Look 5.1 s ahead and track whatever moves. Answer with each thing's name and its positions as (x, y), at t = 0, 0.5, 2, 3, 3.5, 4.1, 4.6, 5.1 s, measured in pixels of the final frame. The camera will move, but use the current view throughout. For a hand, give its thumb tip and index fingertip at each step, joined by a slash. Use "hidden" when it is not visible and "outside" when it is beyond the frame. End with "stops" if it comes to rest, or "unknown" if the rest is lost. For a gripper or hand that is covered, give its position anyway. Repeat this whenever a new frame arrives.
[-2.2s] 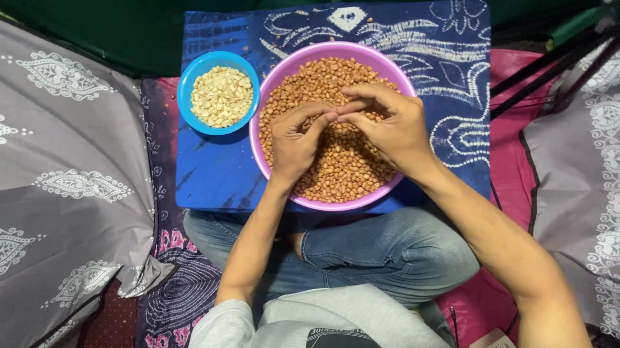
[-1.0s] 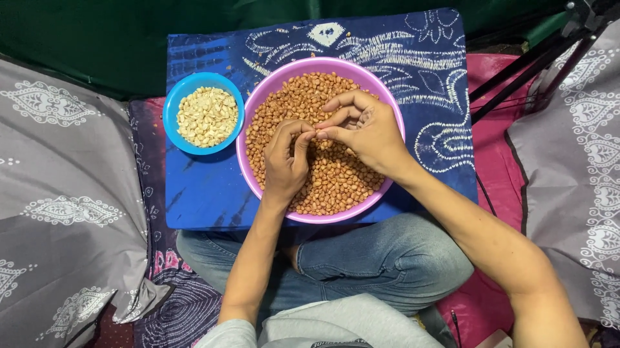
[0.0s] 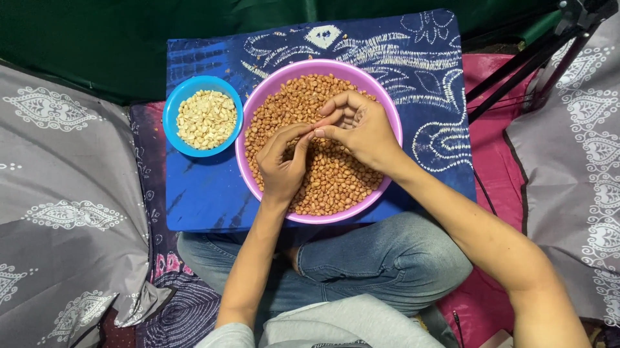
left hand: (309, 131)/(310, 128) (314, 135)/(310, 133) (315, 141)/(307, 141) (303, 136)/(302, 132) (303, 133)/(308, 127) (311, 135)/(309, 129) stops
right hand: (316, 132)/(322, 107) (316, 136)/(321, 108) (314, 138)/(319, 114) (310, 141)/(311, 105) (329, 127)/(324, 107) (329, 144)/(325, 141) (322, 136)/(318, 129) (323, 135)/(320, 127)

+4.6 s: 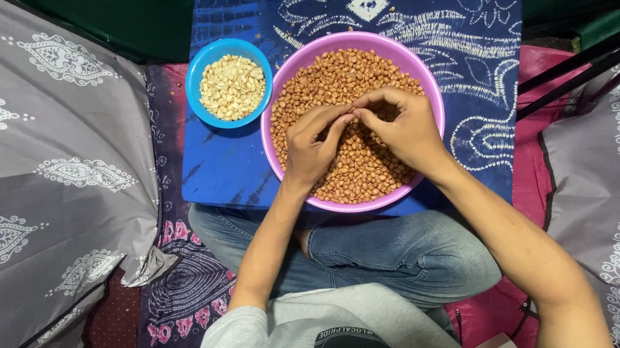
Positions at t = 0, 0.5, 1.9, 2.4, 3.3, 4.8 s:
right hand: (358, 114)/(355, 106) (360, 113)/(357, 104) (360, 116)/(361, 103) (357, 115)/(357, 103) (365, 114)/(361, 86) (356, 111)/(352, 85)

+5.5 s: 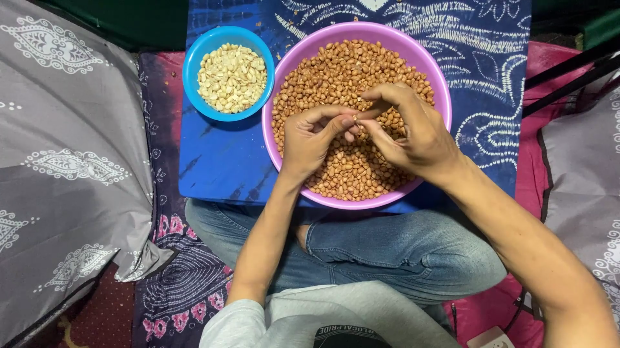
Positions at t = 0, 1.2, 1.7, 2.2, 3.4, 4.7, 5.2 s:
left hand: (352, 117)/(354, 110) (349, 111)/(352, 109) (347, 115)/(350, 110) (348, 116)/(358, 112) (353, 119)/(356, 113) (353, 125)/(362, 120) (345, 123)/(350, 119)
right hand: (369, 115)/(368, 90) (365, 114)/(376, 83) (366, 114)/(376, 85) (366, 112)/(376, 86) (368, 113)/(366, 92) (365, 117)/(359, 104) (359, 130)/(352, 116)

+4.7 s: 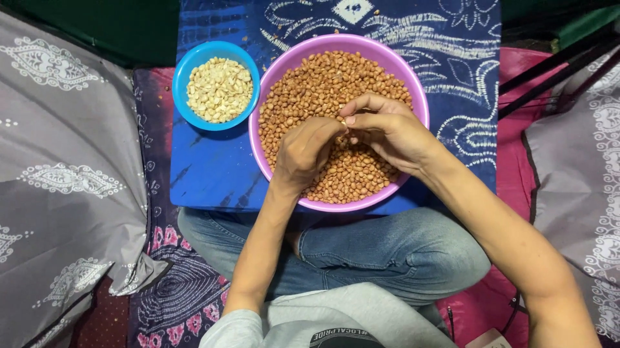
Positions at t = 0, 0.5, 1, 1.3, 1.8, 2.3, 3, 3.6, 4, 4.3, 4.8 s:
left hand: (337, 128)/(345, 124) (330, 127)/(334, 123) (327, 117)/(327, 115) (330, 117)/(330, 117) (329, 116)/(330, 117) (328, 120)/(330, 121) (330, 121)/(327, 116) (328, 119)/(333, 113) (326, 117)/(332, 109) (327, 116)/(333, 112) (330, 119)/(334, 117)
right hand: (347, 121)/(342, 110) (342, 133)/(336, 120) (337, 118)/(335, 111) (341, 115)/(338, 110) (336, 126)/(337, 112) (340, 128)/(338, 124) (339, 130)/(340, 123) (344, 121)/(343, 110) (341, 117)/(344, 100) (341, 117)/(344, 106) (340, 117)/(345, 108)

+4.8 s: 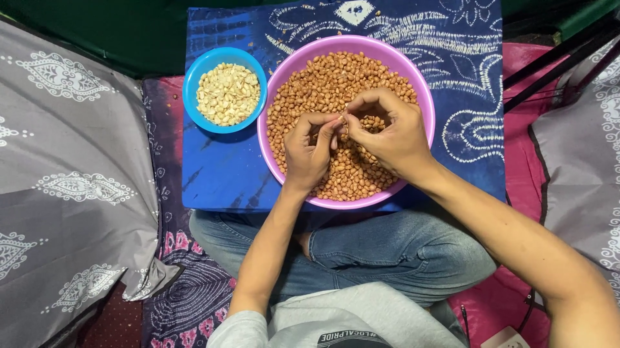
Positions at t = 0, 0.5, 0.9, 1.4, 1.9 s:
right hand: (344, 116)/(349, 107) (348, 119)/(354, 97) (349, 119)/(357, 94) (352, 116)/(357, 95) (354, 120)/(355, 103)

